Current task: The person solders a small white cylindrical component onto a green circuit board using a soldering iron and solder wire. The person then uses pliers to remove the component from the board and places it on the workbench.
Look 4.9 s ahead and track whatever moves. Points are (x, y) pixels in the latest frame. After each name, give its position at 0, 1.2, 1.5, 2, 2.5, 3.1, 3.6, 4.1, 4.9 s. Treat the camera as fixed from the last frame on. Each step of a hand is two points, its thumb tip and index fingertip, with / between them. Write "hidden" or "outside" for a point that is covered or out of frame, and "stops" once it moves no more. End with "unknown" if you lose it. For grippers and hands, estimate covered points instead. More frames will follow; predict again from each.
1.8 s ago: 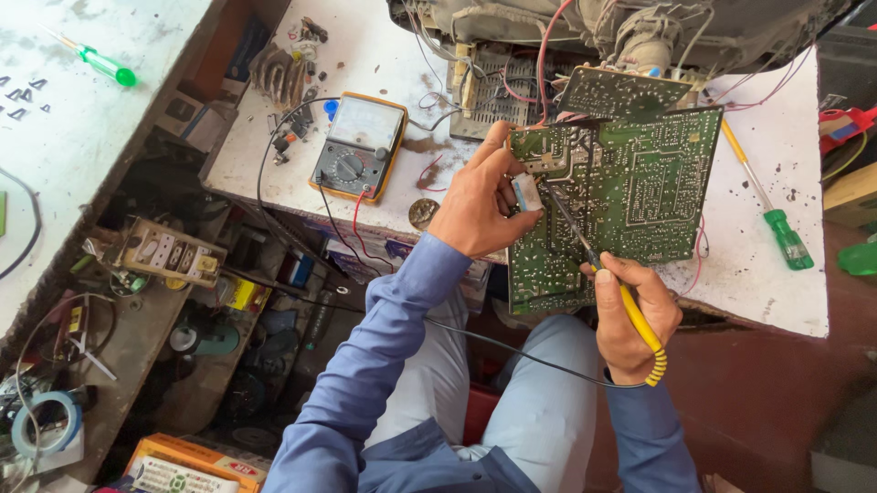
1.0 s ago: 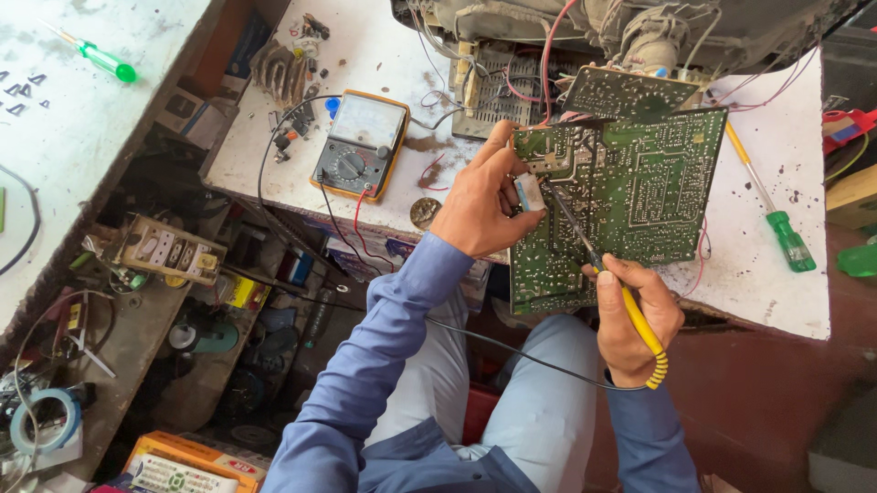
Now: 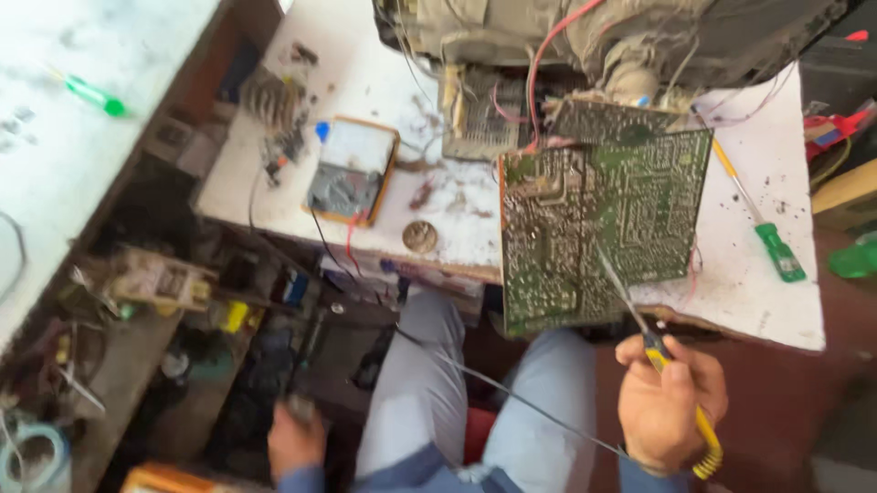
yellow-handled soldering iron: (655, 351) (616, 313) (612, 309) (611, 311) (600, 310) stops
small white component: (300, 409) (522, 213) stops
left hand: (321, 387)/(300, 372) (535, 228)/(512, 191) (535, 228)/(512, 190) (531, 234)/(516, 195) stops
right hand: (675, 368)/(666, 344) (611, 308)/(610, 292) (605, 301)/(605, 287) (599, 298)/(604, 283) (586, 297)/(596, 283) stops

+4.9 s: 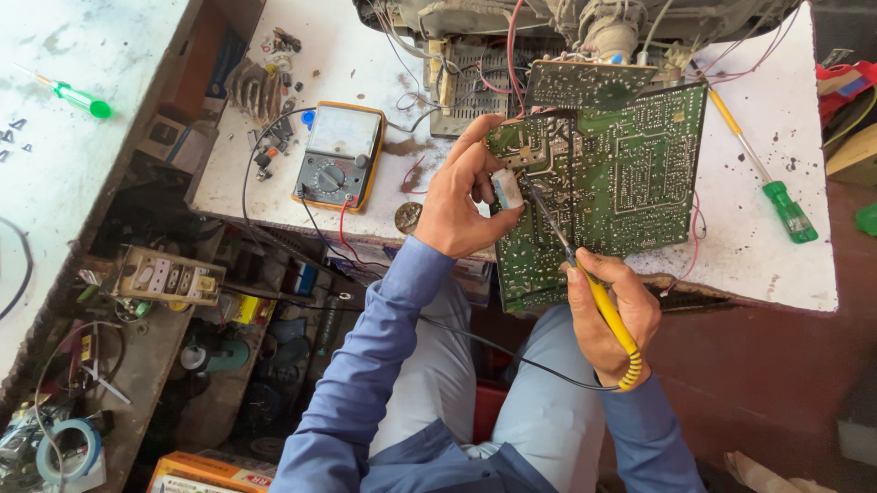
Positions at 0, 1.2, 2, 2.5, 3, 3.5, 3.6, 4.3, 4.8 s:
yellow-handled soldering iron: (591, 279) (589, 280) (597, 291) (670, 335) (631, 296) (610, 289) (607, 284) (601, 280) (600, 277)
small white component: (507, 189) (506, 189) (505, 194) (324, 353) (510, 197) (516, 191) (516, 191) (515, 188) (510, 186)
left hand: (514, 210)/(503, 168) (515, 211)/(498, 171) (505, 211)/(490, 174) (337, 359)/(313, 352) (522, 211)/(498, 176) (529, 206)/(504, 175) (530, 206)/(503, 177) (527, 203)/(505, 165) (515, 205)/(503, 165)
right hand: (575, 272)/(584, 254) (575, 274)/(584, 256) (588, 295)/(596, 274) (693, 357)/(685, 337) (631, 295)/(634, 278) (599, 285)/(605, 268) (596, 283)/(601, 264) (586, 269)/(594, 252) (584, 266)/(592, 248)

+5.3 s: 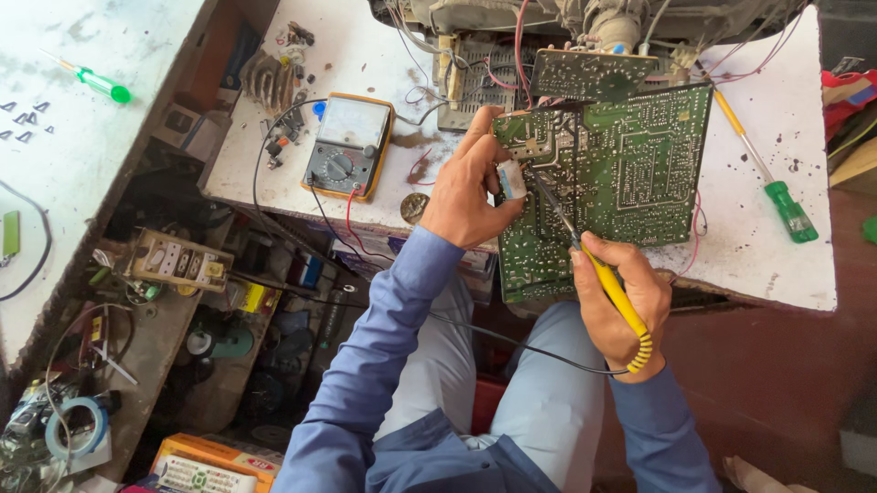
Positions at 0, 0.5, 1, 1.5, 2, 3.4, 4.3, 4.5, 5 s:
yellow-handled soldering iron: (596, 266) (595, 267) (596, 265) (596, 264) (598, 265) (597, 265) (726, 339) (691, 326) (656, 301)
small white component: (511, 179) (510, 181) (510, 180) (510, 181) (511, 181) (510, 181) (344, 309) (321, 327) (514, 183)
left hand: (514, 197)/(503, 162) (515, 198)/(503, 164) (516, 199)/(503, 163) (515, 198)/(501, 163) (515, 199)/(502, 163) (513, 201)/(499, 165) (314, 358)/(292, 330) (334, 326)/(304, 304) (522, 194)/(510, 152)
right hand: (578, 253)/(590, 236) (577, 254)/(587, 236) (578, 253)/(590, 236) (578, 254)/(590, 236) (580, 252)/(590, 236) (581, 254)/(589, 237) (747, 352)/(734, 340) (714, 344)/(706, 330) (654, 291)/(655, 275)

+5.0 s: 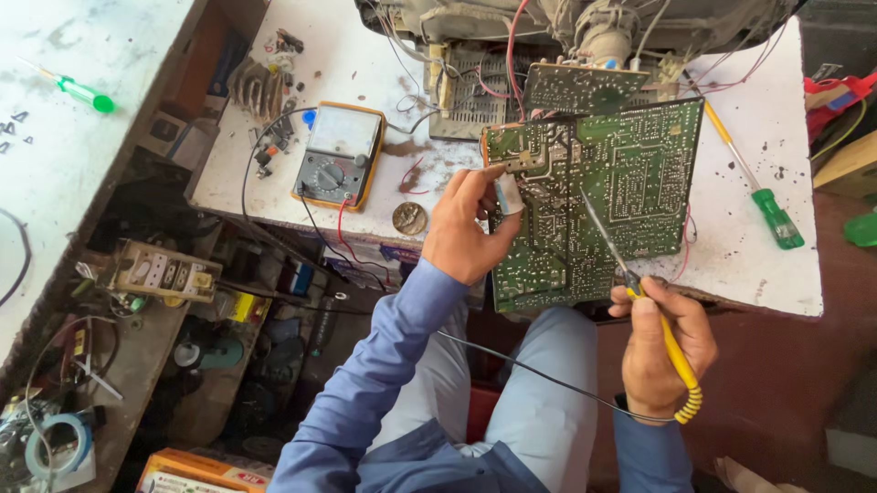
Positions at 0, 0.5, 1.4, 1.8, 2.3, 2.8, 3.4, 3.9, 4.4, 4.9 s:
yellow-handled soldering iron: (648, 310) (603, 290) (584, 286) (579, 285) (574, 281) (580, 273) (607, 254) (594, 271) (577, 277) (579, 275)
large green circuit board: (589, 203) (589, 203) (589, 203) (591, 199) (590, 196) (589, 194) (560, 200) (586, 196) stops
right hand: (646, 300)/(647, 284) (589, 283)/(595, 266) (569, 270)/(575, 257) (563, 268)/(571, 256) (557, 269)/(568, 255) (565, 263)/(575, 253) (595, 259)/(601, 248) (576, 260)/(586, 249) (560, 265)/(572, 247) (566, 265)/(575, 248)

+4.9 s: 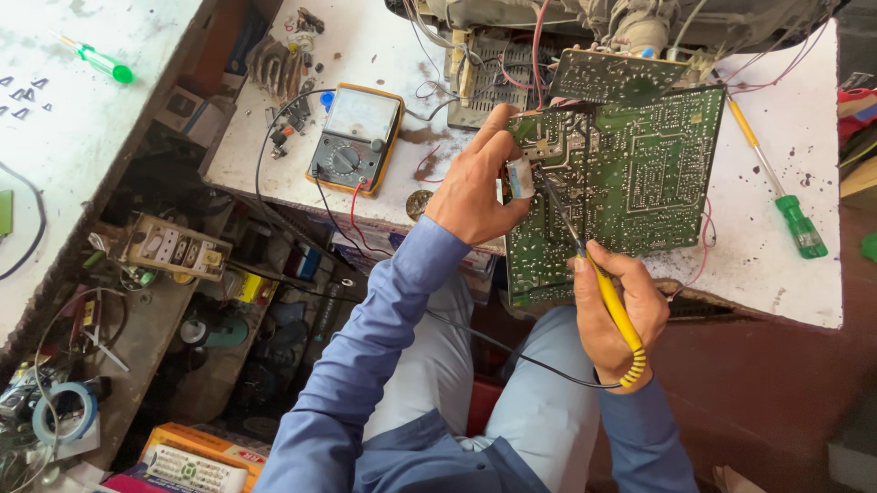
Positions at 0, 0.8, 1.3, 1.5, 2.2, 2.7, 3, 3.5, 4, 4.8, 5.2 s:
yellow-handled soldering iron: (598, 274) (612, 290) (660, 326) (650, 321) (608, 297) (592, 286) (586, 280) (581, 281) (576, 283) (577, 284) (569, 285)
small white component: (521, 178) (518, 183) (330, 331) (448, 233) (508, 184) stops
left hand: (523, 197)/(510, 159) (525, 193)/(514, 158) (344, 336)/(318, 322) (455, 255)/(435, 215) (520, 198)/(499, 161) (519, 195)/(496, 165) (518, 196)/(496, 166) (520, 200)/(497, 164) (512, 196)/(500, 161) stops
right hand: (584, 263)/(594, 246) (598, 290)/(609, 268) (673, 339)/(669, 320) (655, 325)/(656, 308) (602, 293)/(608, 276) (579, 275)/(586, 259) (575, 269)/(582, 254) (572, 267)/(579, 254) (566, 271)/(577, 259) stops

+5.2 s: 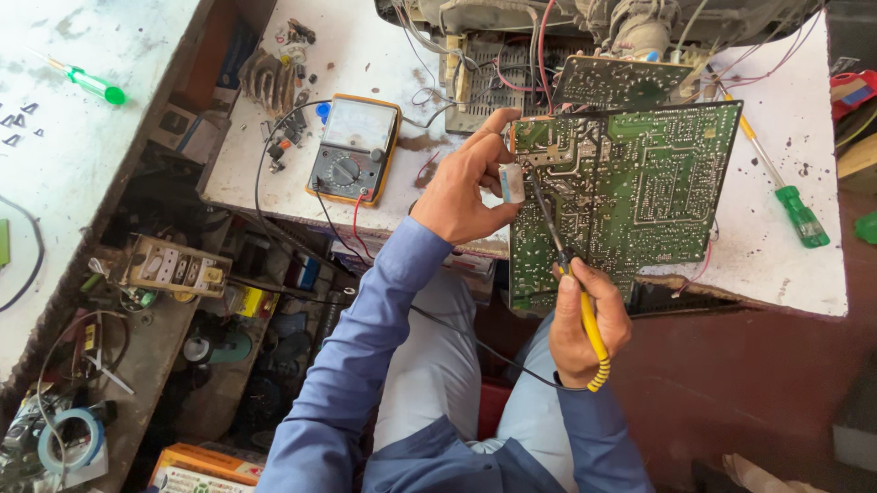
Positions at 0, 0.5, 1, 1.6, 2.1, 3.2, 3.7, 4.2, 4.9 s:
yellow-handled soldering iron: (577, 288) (576, 288) (582, 285) (573, 287) (576, 285) (578, 284) (578, 284) (589, 292) (606, 316)
small white component: (511, 183) (512, 182) (511, 181) (512, 182) (512, 181) (513, 181) (513, 181) (508, 185) (369, 261)
left hand: (515, 204)/(504, 168) (516, 201)/(505, 164) (512, 203)/(502, 165) (515, 205)/(506, 164) (515, 202)/(504, 165) (515, 204)/(505, 167) (514, 203)/(502, 167) (515, 204)/(503, 164) (380, 277)/(359, 249)
right hand: (570, 278)/(579, 264) (569, 278)/(579, 263) (576, 278)/(581, 262) (567, 280)/(575, 267) (570, 280)/(577, 265) (572, 278)/(578, 263) (572, 278)/(579, 263) (588, 289)/(590, 271) (615, 314)/(607, 298)

